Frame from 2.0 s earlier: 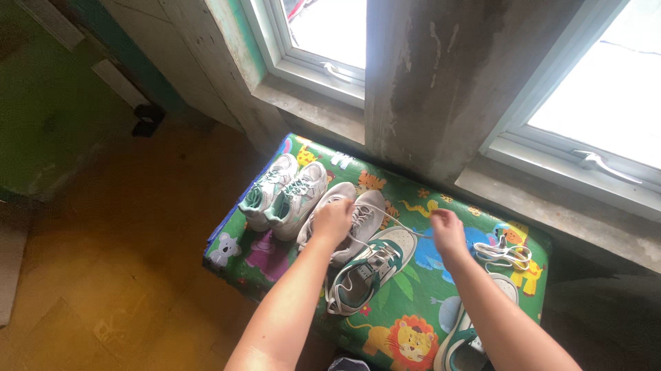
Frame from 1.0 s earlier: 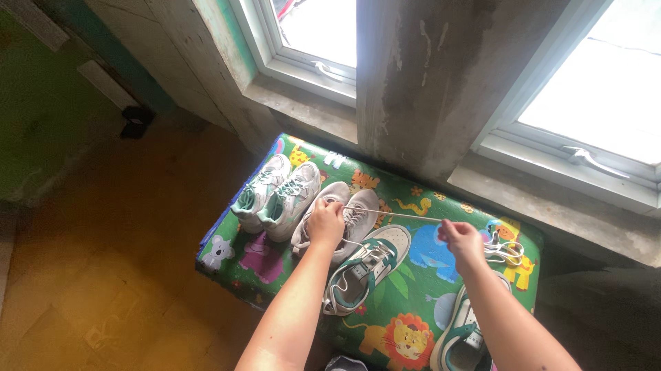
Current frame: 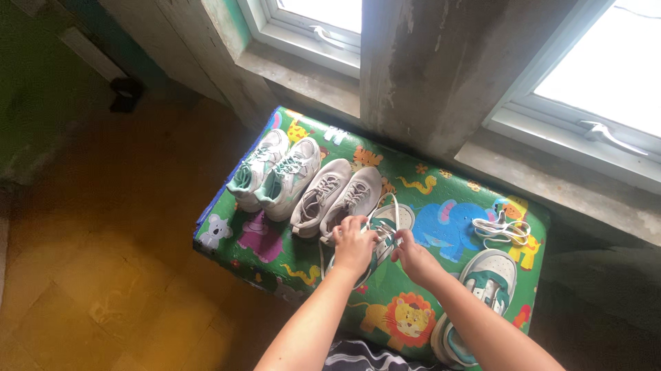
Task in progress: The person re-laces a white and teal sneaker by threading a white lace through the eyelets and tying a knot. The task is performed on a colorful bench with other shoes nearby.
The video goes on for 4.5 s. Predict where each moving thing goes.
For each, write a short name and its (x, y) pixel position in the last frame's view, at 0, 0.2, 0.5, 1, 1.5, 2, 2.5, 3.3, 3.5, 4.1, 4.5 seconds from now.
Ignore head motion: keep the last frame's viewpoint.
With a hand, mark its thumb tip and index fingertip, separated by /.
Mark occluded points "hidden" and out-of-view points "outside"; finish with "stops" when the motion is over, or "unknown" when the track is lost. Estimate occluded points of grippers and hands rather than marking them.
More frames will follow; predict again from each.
white and teal sneaker: (379, 241) (380, 241) (382, 241) (380, 243) (379, 245) (374, 248) (368, 255) stops
white shoelace: (387, 222) (387, 222) (388, 221) (387, 222) (387, 222) (381, 231) (323, 232) (344, 240) (363, 243) (366, 240) (344, 232)
left hand: (373, 245)/(376, 240) (375, 250)/(378, 243) (376, 251)/(381, 244) (376, 250)/(380, 247) (375, 250)/(377, 247) (360, 243)/(359, 241) (269, 225)/(269, 226) (327, 226)/(316, 215) (357, 237)/(356, 227) (352, 238)/(355, 234) (325, 211)/(319, 210)
right hand: (399, 251)/(398, 239) (395, 253)/(398, 249) (392, 251)/(396, 249) (388, 252)/(390, 250) (390, 248)/(392, 237) (411, 244)/(409, 213) (411, 244)/(407, 212) (400, 248)/(393, 227) (401, 247)/(393, 231) (403, 249)/(393, 228) (402, 242)/(397, 227)

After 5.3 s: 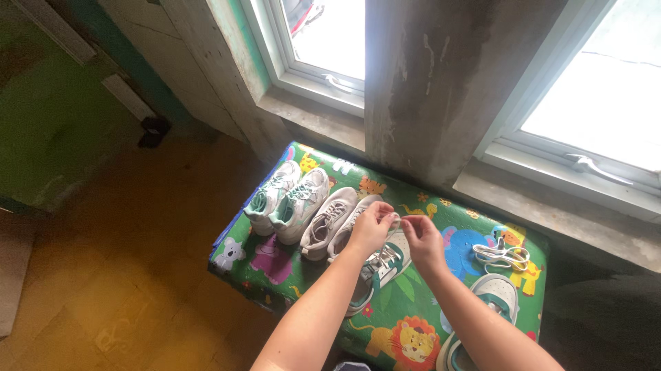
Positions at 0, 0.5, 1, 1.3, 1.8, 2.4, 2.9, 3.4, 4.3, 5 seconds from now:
white shoelace: (395, 222) (380, 248) (373, 251) (372, 251) (368, 251) (370, 254) (349, 246) (309, 249) (362, 253) (355, 241)
left hand: (392, 215)/(391, 212) (367, 267)/(365, 255) (363, 253)/(362, 250) (362, 254)/(362, 250) (363, 254)/(362, 251) (366, 253)/(365, 252) (321, 234)/(322, 233) (229, 249)/(233, 247) (359, 248)/(361, 249) (343, 228)/(344, 226)
right hand: (404, 222)/(405, 220) (386, 236)/(390, 234) (383, 242)/(383, 242) (373, 261)/(372, 257) (369, 261)/(377, 256) (370, 260)/(378, 257) (407, 247)/(407, 234) (405, 255)/(401, 237) (403, 257)/(398, 239) (403, 262)/(399, 243)

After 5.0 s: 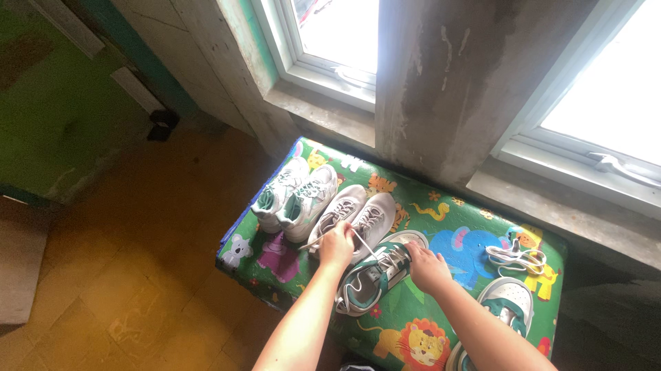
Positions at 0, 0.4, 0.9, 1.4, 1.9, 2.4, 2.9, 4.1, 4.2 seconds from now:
white shoelace: (362, 243) (402, 221) (390, 227) (391, 236) (389, 247) (386, 255) (384, 255) (445, 232) (445, 232)
left hand: (350, 229)/(352, 227) (404, 229)/(404, 224) (360, 241)/(364, 234) (390, 240)/(393, 229) (387, 252)/(388, 252) (383, 269)/(382, 268) (385, 273)/(389, 271) (389, 278)/(396, 271) (389, 277)/(396, 271)
right hand: (413, 265)/(408, 245) (414, 228)/(396, 237) (420, 216)/(411, 218) (394, 236)/(392, 235) (398, 244)/(396, 239) (398, 279)/(392, 269) (398, 276)/(395, 264) (519, 209)/(505, 206) (521, 211)/(507, 207)

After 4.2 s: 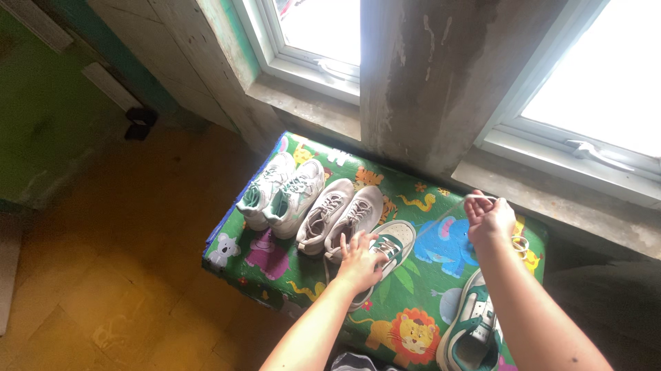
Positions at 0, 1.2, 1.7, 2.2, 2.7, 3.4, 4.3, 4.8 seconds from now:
white and teal sneaker: (381, 259) (375, 263) (371, 267) stops
white shoelace: (432, 224) (376, 258) (371, 253) (361, 255) (364, 257) (365, 257) (325, 250) (351, 253)
left hand: (379, 271)/(385, 265) (362, 263)/(358, 258) (358, 259)/(358, 255) (357, 259)/(357, 255) (358, 257)/(357, 254) (361, 255)/(359, 254) (261, 228)/(261, 228) (331, 226)/(335, 225)
right hand: (504, 201)/(490, 197) (388, 274)/(392, 272) (386, 253)/(383, 240) (369, 262)/(363, 250) (367, 266)/(371, 256) (366, 264)/(373, 253) (404, 243)/(397, 232) (404, 244)/(398, 237)

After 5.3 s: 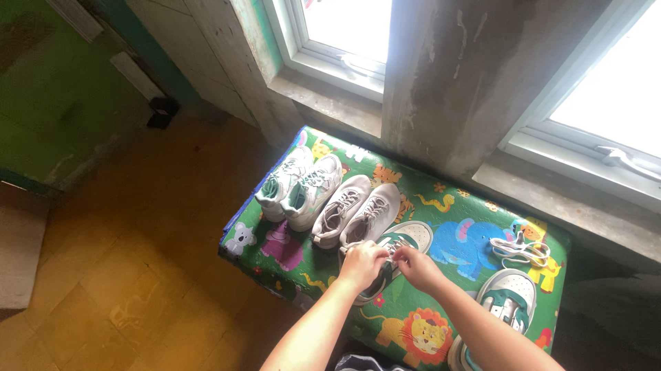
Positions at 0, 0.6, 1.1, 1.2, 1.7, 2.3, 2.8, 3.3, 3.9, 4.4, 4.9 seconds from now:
left hand: (385, 258)/(387, 255) (379, 263)/(379, 260) (366, 256)/(365, 248) (369, 256)/(368, 248) (388, 261)/(388, 250) (375, 270)/(380, 269) (379, 270)/(384, 266) (379, 273)/(384, 265) (379, 271)/(381, 267) (382, 272)/(382, 266) (375, 278)/(373, 278)
right hand: (399, 261)/(395, 256) (394, 274)/(386, 261) (394, 265)/(385, 261) (394, 264)/(385, 260) (394, 267)/(394, 263) (391, 269)/(396, 268) (390, 272)/(392, 269) (389, 270)/(394, 268) (391, 269)/(394, 267) (391, 270)/(394, 271) (412, 270)/(407, 248)

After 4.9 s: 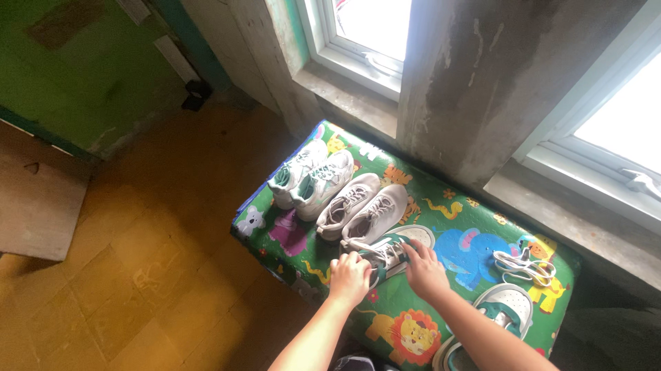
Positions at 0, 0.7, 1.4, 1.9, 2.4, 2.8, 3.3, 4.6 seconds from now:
white shoelace: (377, 251) (352, 272) (383, 253) (388, 252) (392, 259) (396, 254) (391, 257) (392, 256)
left hand: (369, 271)/(368, 270) (306, 265)/(308, 266) (372, 259)/(374, 249) (376, 258)/(374, 253) (388, 249)/(391, 247) (387, 245)/(384, 241) (386, 247)/(387, 246) (383, 252)/(384, 247)

